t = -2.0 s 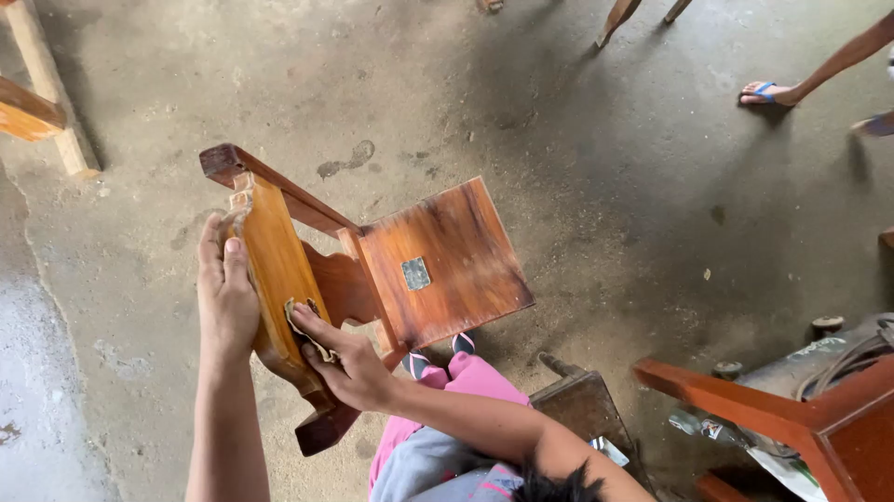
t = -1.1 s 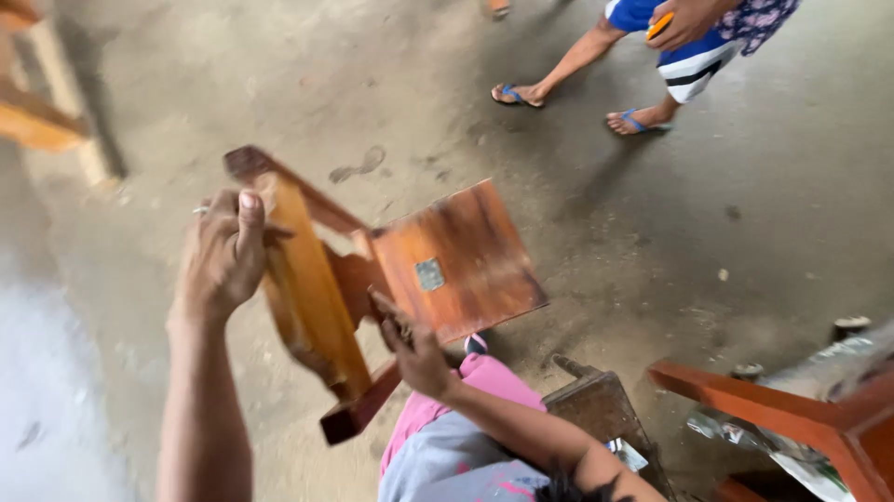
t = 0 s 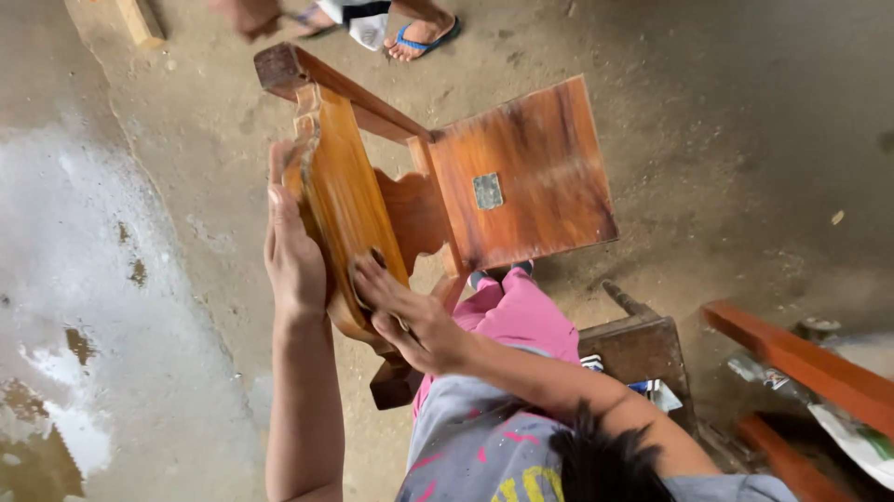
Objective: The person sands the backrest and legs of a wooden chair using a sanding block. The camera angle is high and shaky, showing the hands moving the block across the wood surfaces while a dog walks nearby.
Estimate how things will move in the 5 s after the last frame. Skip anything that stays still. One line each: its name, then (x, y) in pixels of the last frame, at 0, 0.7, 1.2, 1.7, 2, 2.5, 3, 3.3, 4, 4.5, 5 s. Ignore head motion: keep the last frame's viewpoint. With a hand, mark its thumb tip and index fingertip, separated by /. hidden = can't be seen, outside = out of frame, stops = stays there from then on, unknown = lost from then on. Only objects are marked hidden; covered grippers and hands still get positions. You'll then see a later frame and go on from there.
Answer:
folded piece of sandpaper: (372, 286) (361, 283) (336, 228) (368, 297) (359, 257) (344, 203) (340, 223) (335, 212) (355, 213) (357, 192) (355, 178)
left hand: (271, 186)/(272, 139) (245, 201)/(272, 153) (222, 224)/(275, 148) (260, 192)/(266, 144) (265, 192)/(272, 146) (277, 200)/(279, 155) (274, 185)/(274, 132) (276, 194)/(275, 151) (298, 204)/(284, 166) (298, 187)/(286, 150) (304, 191)/(290, 153)
right hand: (374, 319)/(350, 280) (347, 275)/(330, 228) (331, 246)/(314, 191) (374, 321)/(352, 274) (359, 283)/(340, 237) (342, 214)/(326, 174) (338, 243)/(318, 200) (330, 234)/(307, 191) (346, 210)/(323, 166) (355, 210)/(337, 170) (359, 188)/(337, 149)

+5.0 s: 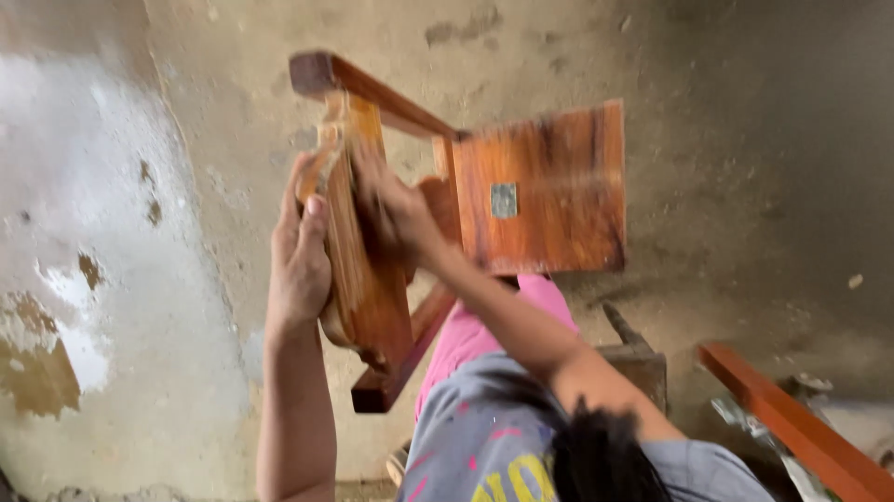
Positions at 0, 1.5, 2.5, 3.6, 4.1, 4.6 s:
folded piece of sandpaper: (367, 184) (367, 186) (371, 222) (365, 223) (363, 176) (364, 195)
left hand: (312, 202)/(306, 158) (311, 200)/(301, 153) (290, 181)/(299, 136) (305, 200)/(309, 154) (311, 193)/(316, 151) (305, 198)/(310, 154)
right hand: (370, 194)/(354, 153) (359, 197)/(349, 155) (370, 212)/(358, 170) (356, 227)/(344, 192) (348, 181)/(338, 154) (354, 200)/(341, 181)

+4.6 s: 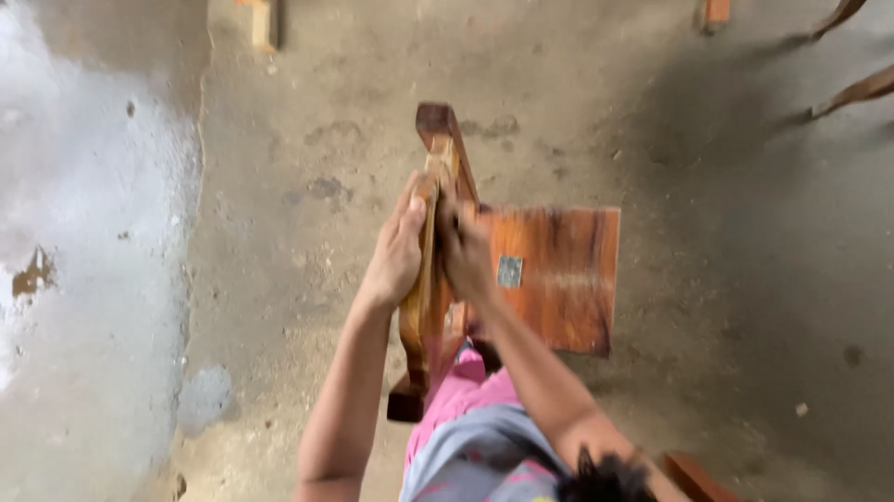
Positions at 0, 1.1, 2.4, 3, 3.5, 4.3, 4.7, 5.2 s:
folded piece of sandpaper: (448, 216) (450, 230) (443, 239) (445, 225) (441, 228) (440, 247) (456, 217) (459, 277)
left hand: (418, 201)/(421, 172) (418, 197)/(426, 165) (411, 195)/(418, 167) (412, 195)/(419, 170) (413, 197)/(419, 167) (403, 189)/(417, 166) (414, 194)/(422, 165) (429, 202)/(430, 169)
right hand: (441, 218)/(431, 201) (438, 241)/(439, 203) (450, 257)/(439, 206) (446, 227)/(443, 185) (440, 245)/(426, 207) (439, 256)/(423, 215) (448, 221)/(460, 179) (454, 262)/(441, 223)

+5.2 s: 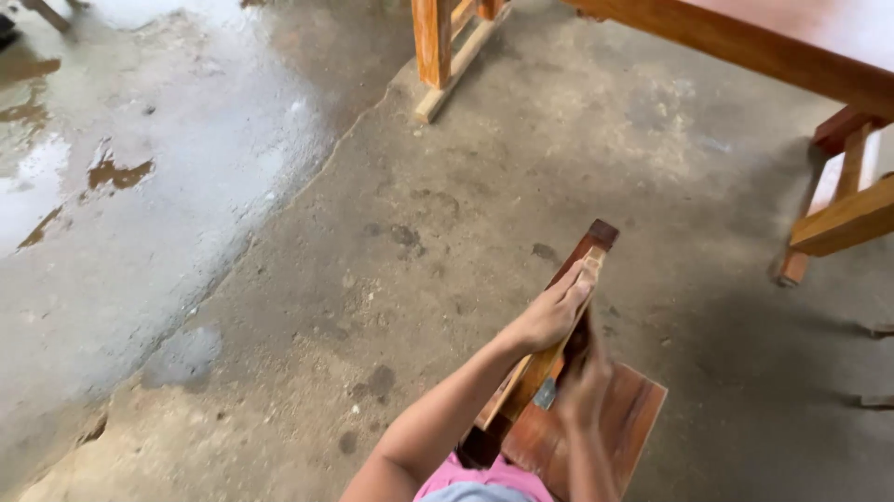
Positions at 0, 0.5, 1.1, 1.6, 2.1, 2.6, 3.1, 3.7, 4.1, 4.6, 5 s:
folded piece of sandpaper: (580, 349) (573, 336) (586, 305) (588, 303) (570, 328) (576, 300) (591, 264) (546, 340) (548, 344) (561, 341) (592, 268)
left hand: (593, 279)/(589, 260) (587, 266)/(596, 243) (593, 262)/(596, 246) (607, 263)/(606, 245) (600, 265)/(589, 245) (615, 270)/(591, 245) (626, 285)/(600, 246) (617, 264)/(583, 242) (625, 271)/(602, 249) (574, 256)/(554, 274) (592, 343)/(575, 312)
right hand: (582, 335)/(586, 300) (574, 333)/(579, 300) (573, 319)/(593, 278) (573, 316)/(597, 274) (561, 339)/(576, 308) (561, 315)/(579, 280) (577, 270)/(594, 246) (528, 368)/(547, 331) (530, 380)/(546, 337) (555, 354)/(568, 317) (583, 270)/(595, 251)

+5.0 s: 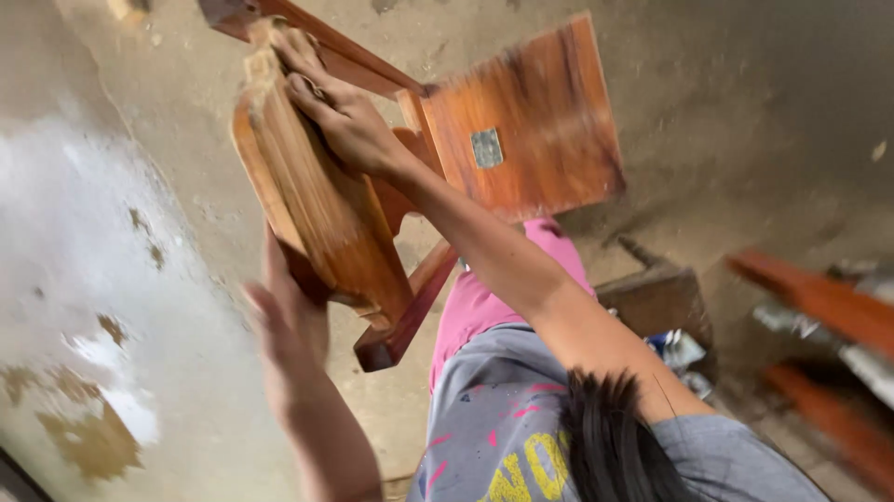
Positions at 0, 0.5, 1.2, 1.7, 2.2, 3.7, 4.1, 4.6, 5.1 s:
folded piece of sandpaper: (296, 63) (360, 216) (364, 205) (366, 211) (394, 292) (365, 272) (358, 272) (353, 220) hidden
left hand: (243, 290)/(282, 189) (327, 281)/(267, 244) (320, 279)/(274, 240) (321, 278)/(275, 240) (313, 260)/(265, 212) (302, 281)/(278, 239) (309, 273)/(341, 284) (314, 273)/(336, 243) (312, 264)/(346, 266)
right hand: (288, 82)/(274, 36) (359, 242)/(340, 208) (359, 231)/(346, 191) (361, 238)/(346, 197) (399, 328)/(378, 291) (354, 257)/(339, 217) (368, 306)/(351, 253) (356, 239)/(349, 187) (364, 310)/(355, 267)

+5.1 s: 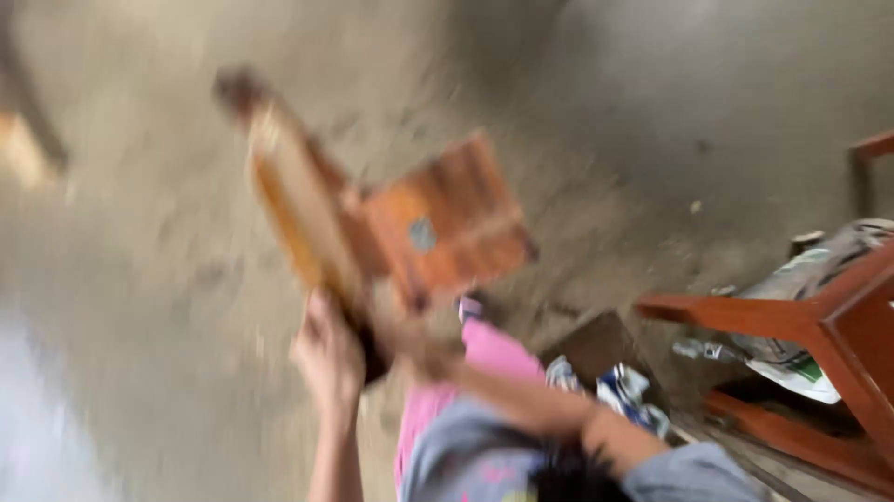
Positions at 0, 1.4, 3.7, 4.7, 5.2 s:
folded piece of sandpaper: hidden (355, 267) (326, 205) (326, 222) (328, 209)
left hand: (321, 292)/(340, 308) (293, 335)/(322, 338) (271, 158)/(270, 157) (260, 161)/(267, 154) (277, 150)/(275, 148)
right hand: (369, 329)/(354, 297) (360, 285)/(342, 255) (328, 217)/(313, 186) (339, 235)/(321, 205) (327, 225)/(311, 196)

